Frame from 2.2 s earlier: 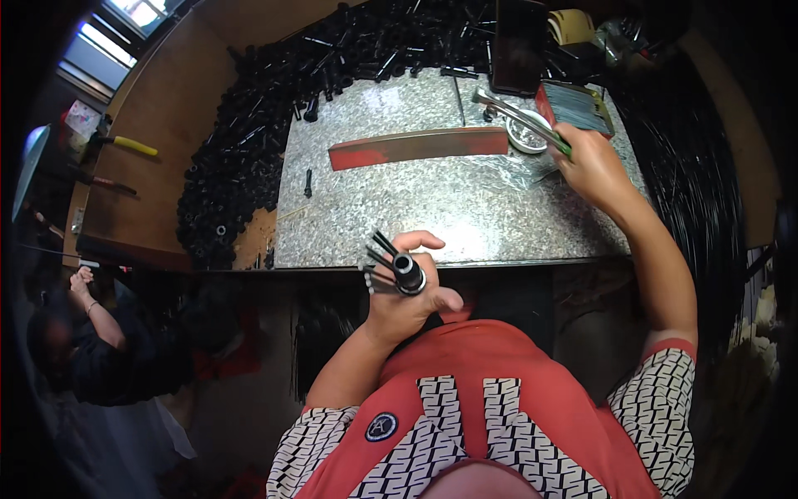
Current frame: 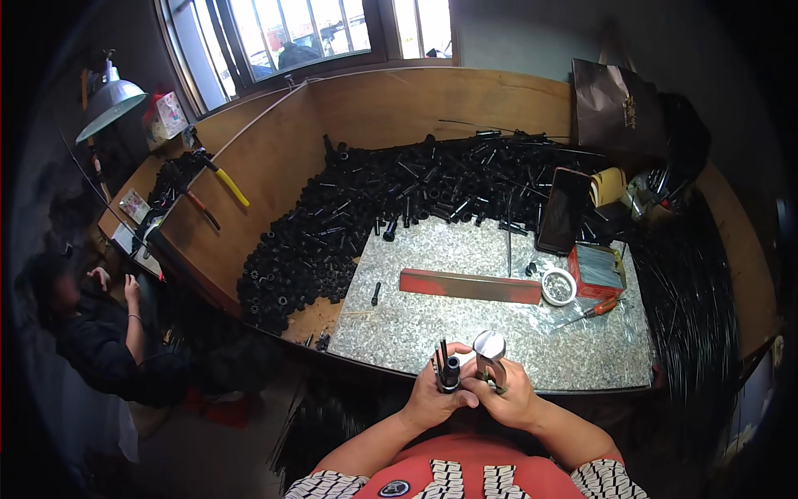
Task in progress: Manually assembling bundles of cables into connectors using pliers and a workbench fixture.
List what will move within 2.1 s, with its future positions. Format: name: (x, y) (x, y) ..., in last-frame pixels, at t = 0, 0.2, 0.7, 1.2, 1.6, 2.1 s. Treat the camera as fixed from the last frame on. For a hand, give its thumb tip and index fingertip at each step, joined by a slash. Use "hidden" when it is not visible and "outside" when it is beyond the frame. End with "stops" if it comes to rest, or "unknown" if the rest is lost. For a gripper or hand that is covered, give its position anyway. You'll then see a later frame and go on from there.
black connector with bundle of thin black rods: (449, 371) (448, 376) (438, 374) (398, 364) (416, 364) (419, 365)
steel pliers with green handles: (491, 363) (497, 370) (477, 400) (473, 363) (480, 387) (481, 386)
left hand: (481, 403)/(468, 349) (471, 408)/(476, 376) (472, 411)/(466, 355) (431, 404)/(439, 346) (441, 407)/(457, 371) (454, 404)/(457, 366)
right hand: (467, 383)/(467, 373) (466, 388)/(464, 379) (455, 393)/(463, 382) (491, 390)/(485, 353) (526, 393)/(500, 365) (516, 397)/(498, 358)

